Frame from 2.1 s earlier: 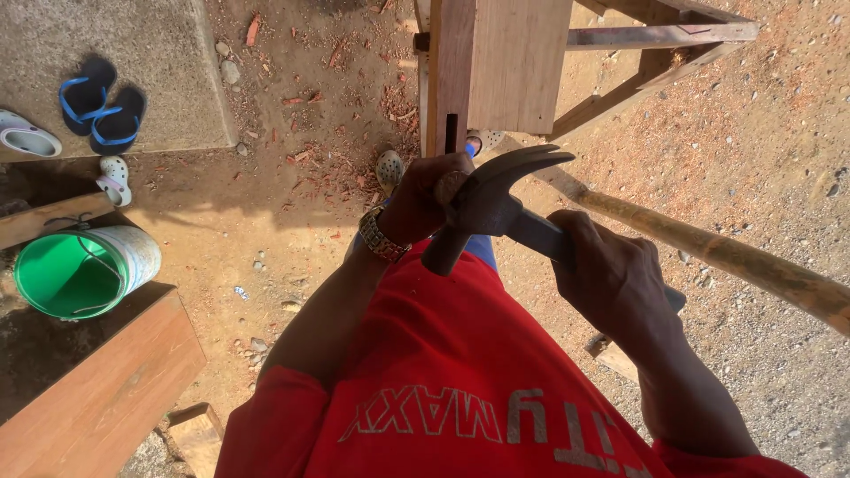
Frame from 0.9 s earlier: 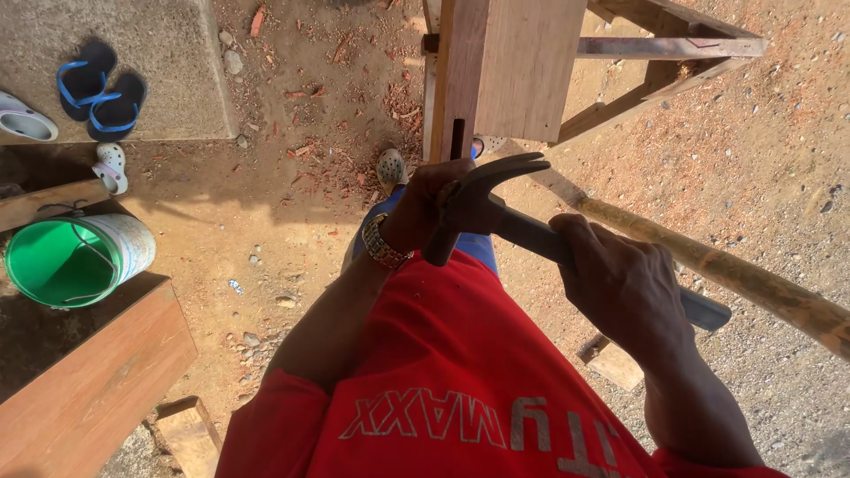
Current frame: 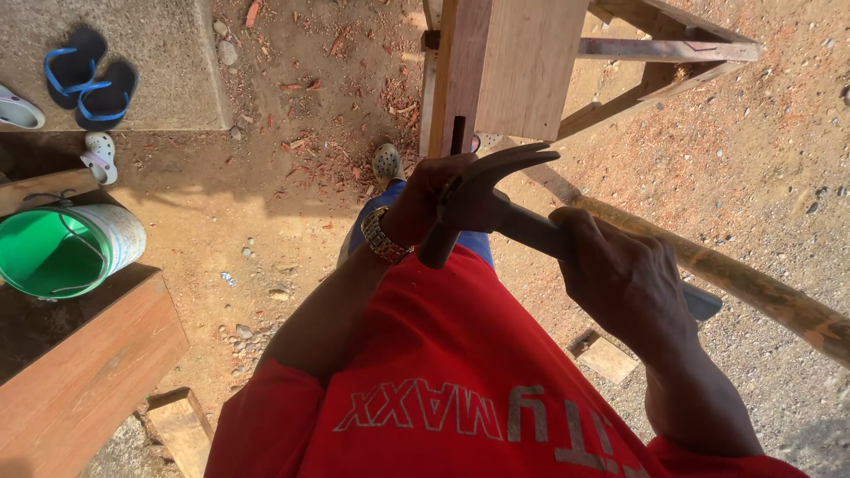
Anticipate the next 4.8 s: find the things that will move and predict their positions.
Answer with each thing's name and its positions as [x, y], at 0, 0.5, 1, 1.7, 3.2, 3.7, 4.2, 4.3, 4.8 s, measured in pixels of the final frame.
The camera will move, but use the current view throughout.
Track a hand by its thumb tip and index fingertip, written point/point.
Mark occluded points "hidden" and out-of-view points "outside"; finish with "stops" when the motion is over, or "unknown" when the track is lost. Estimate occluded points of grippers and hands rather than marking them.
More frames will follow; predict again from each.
black claw hammer: [527, 228] [533, 240] [524, 231] [524, 223] [538, 235] [525, 232] [518, 241] [531, 248] [517, 234]
left hand: [475, 200]/[481, 181] [483, 209]/[473, 196] [473, 202]/[479, 179] [478, 204]/[476, 179] [481, 201]/[475, 189] [488, 214]/[499, 183] [477, 210]/[484, 190] [482, 218]/[477, 201] [474, 206]/[480, 193]
right hand: [561, 242]/[555, 227] [563, 247]/[562, 237] [561, 238]/[558, 230] [552, 239]/[551, 235] [562, 238]/[561, 226] [556, 251]/[561, 244] [556, 253]/[552, 244] [554, 256]/[553, 245] [544, 252]/[547, 246]

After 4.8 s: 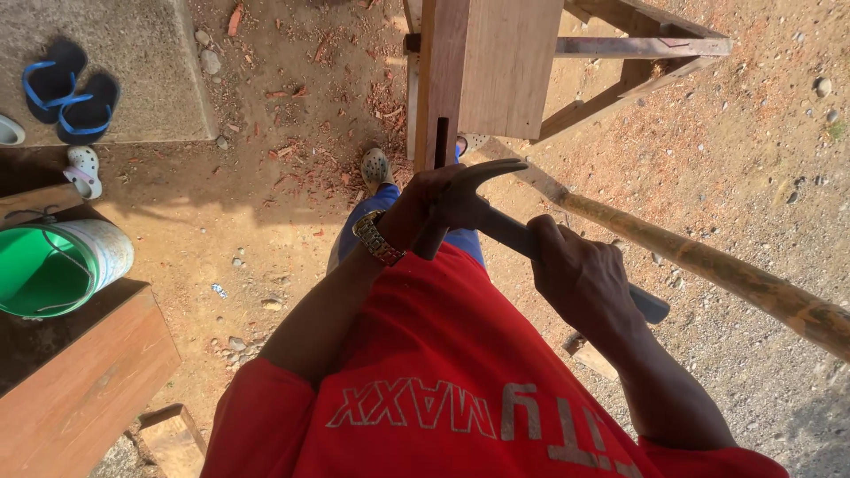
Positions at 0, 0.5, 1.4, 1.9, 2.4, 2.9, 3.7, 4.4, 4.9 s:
black claw hammer: [506, 230] [513, 226] [574, 223] [556, 225] [514, 213] [515, 230] [509, 246] [558, 227] [548, 238]
wooden-handled chisel: [443, 195] [438, 192] [445, 172] [441, 189] [428, 190] [432, 196] [437, 204] [451, 191] [454, 191]
left hand: [463, 204]/[469, 190] [464, 206]/[458, 197] [495, 180]/[463, 163] [490, 203]/[458, 196] [471, 198]/[468, 161] [470, 197]/[458, 185] [470, 217]/[446, 199] [499, 197]/[462, 190] [497, 195]/[471, 191]
right hand: [533, 247]/[536, 240] [534, 250]/[531, 238] [560, 238]/[584, 229] [549, 237]/[567, 217] [542, 226]/[545, 218] [547, 236]/[542, 226] [531, 248]/[531, 236] [560, 249]/[572, 231] [550, 252]/[564, 234]

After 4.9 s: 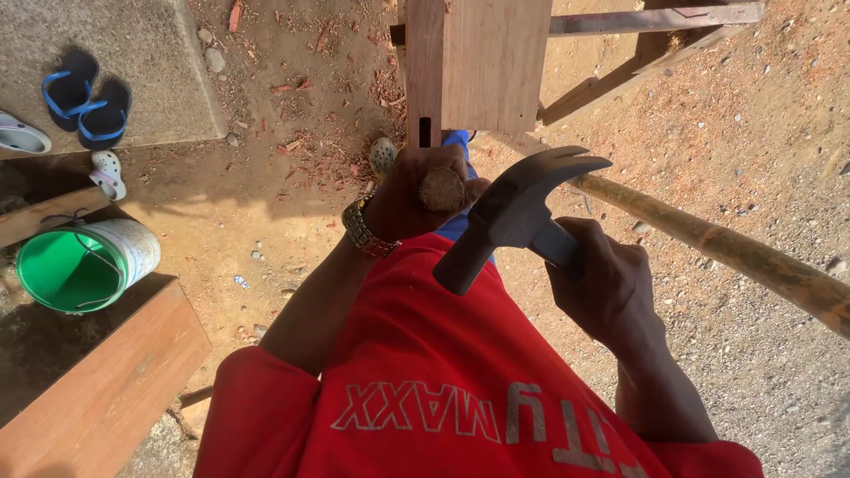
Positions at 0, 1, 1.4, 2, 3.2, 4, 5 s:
black claw hammer: [542, 234] [510, 233] [506, 232] [517, 275] [491, 249] [497, 233] [534, 232]
wooden-handled chisel: [441, 189] hidden hidden [446, 218] hidden [445, 193] [433, 183]
left hand: [486, 191]/[459, 188] [474, 209]/[474, 197] [468, 210]/[470, 200] [476, 220]/[456, 209] [482, 213]/[502, 191] [480, 197]/[499, 173] [478, 171]/[448, 183]
right hand: [545, 249]/[557, 230] [541, 249]/[546, 244] [539, 252]/[544, 246] [540, 268]/[538, 252] [521, 270]/[521, 259] [522, 254]/[523, 242] [531, 245]/[543, 230]

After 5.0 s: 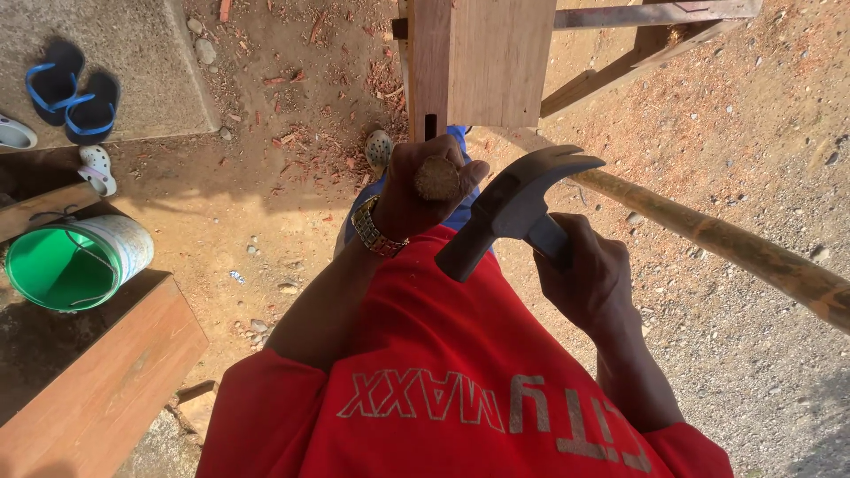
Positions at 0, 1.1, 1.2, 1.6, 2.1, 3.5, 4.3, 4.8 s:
black claw hammer: [538, 228] [516, 227] [523, 249] [520, 256] [506, 253] [491, 243] [556, 228] [545, 234]
wooden-handled chisel: [438, 179] [436, 199] [436, 201] [443, 203] [439, 209] hidden [433, 196] [422, 198]
left hand: [484, 168]/[453, 180] [469, 186]/[452, 185] [478, 201]/[449, 189] [479, 193]/[460, 184] [486, 192]/[459, 198] [475, 186]/[484, 163] [478, 181]/[444, 190] [472, 191]/[438, 198]
right hand: [535, 242]/[547, 226] [549, 242]/[545, 230] [548, 251]/[544, 233] [543, 253]/[540, 238] [529, 259]/[532, 239] [530, 252]/[531, 245] [550, 247]/[568, 235] [541, 243]/[555, 229]

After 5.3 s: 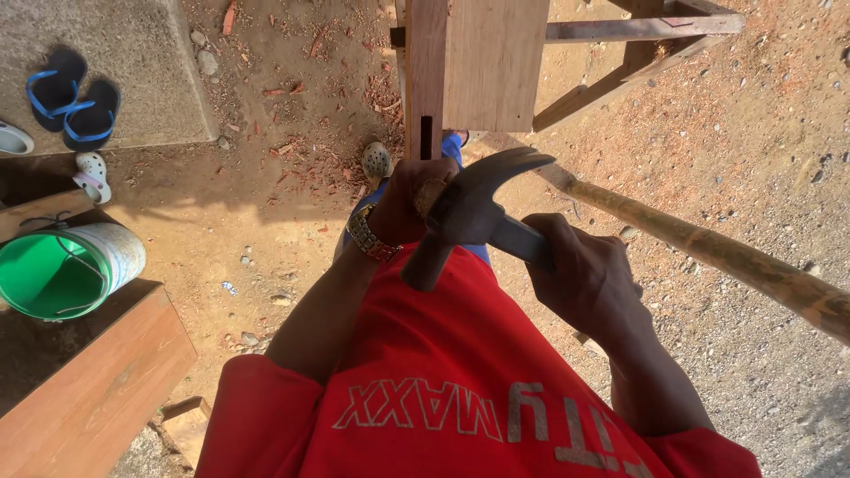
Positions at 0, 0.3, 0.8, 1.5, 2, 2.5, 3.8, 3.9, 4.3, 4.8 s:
black claw hammer: [510, 235] [508, 246] [500, 259] [563, 223] [562, 226] [560, 227] [568, 222] stops
wooden-handled chisel: [429, 198] [432, 195] [435, 217] [450, 176] [455, 182] [449, 170] [504, 126] [494, 128] [487, 132] [486, 128]
left hand: [466, 210]/[447, 193] [464, 199]/[446, 190] [473, 228]/[452, 215] [492, 175]/[463, 170] [483, 195]/[465, 182] [480, 199]/[463, 166] [529, 158]/[520, 120] [530, 154]/[504, 124] [530, 151]/[500, 139] [538, 139]/[501, 134]
right hand: [531, 245]/[533, 227] [533, 252]/[530, 240] [526, 265]/[522, 250] [543, 246]/[569, 239] [542, 246]/[567, 234] [543, 241]/[568, 229] [550, 240]/[577, 225] stops

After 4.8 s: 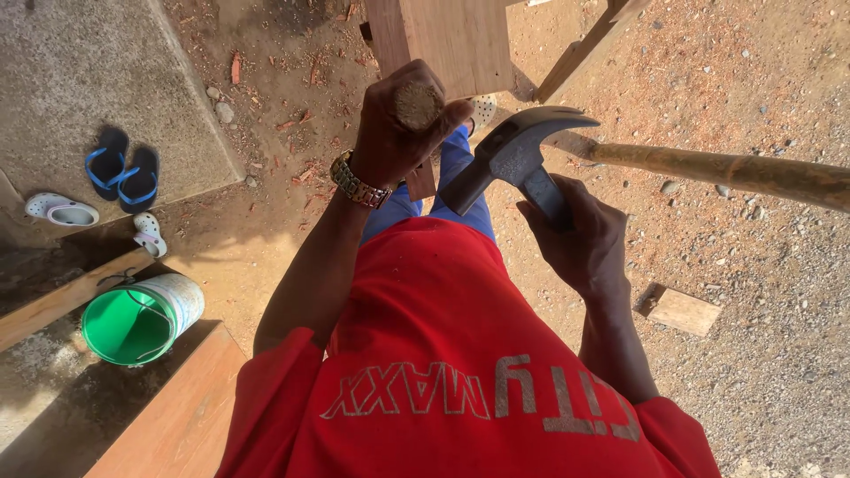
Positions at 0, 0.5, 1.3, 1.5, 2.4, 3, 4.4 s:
black claw hammer: [534, 182] [527, 157] [525, 157] [521, 155] [527, 151] [505, 154] [454, 159]
wooden-handled chisel: [417, 105] [418, 107] [381, 56] [371, 63] [392, 70] [392, 106] hidden
left hand: [468, 103]/[436, 108] [466, 109]/[440, 109] [433, 50]/[408, 79] [420, 53]/[402, 81] [439, 72]/[418, 94] [437, 96]/[415, 109] [438, 121]/[424, 106]
right hand: [522, 204]/[546, 180] [512, 211]/[547, 173] [518, 216]/[549, 172] [514, 216]/[544, 170] [516, 215]/[548, 169] [503, 214]/[531, 166] [474, 215]/[484, 155]

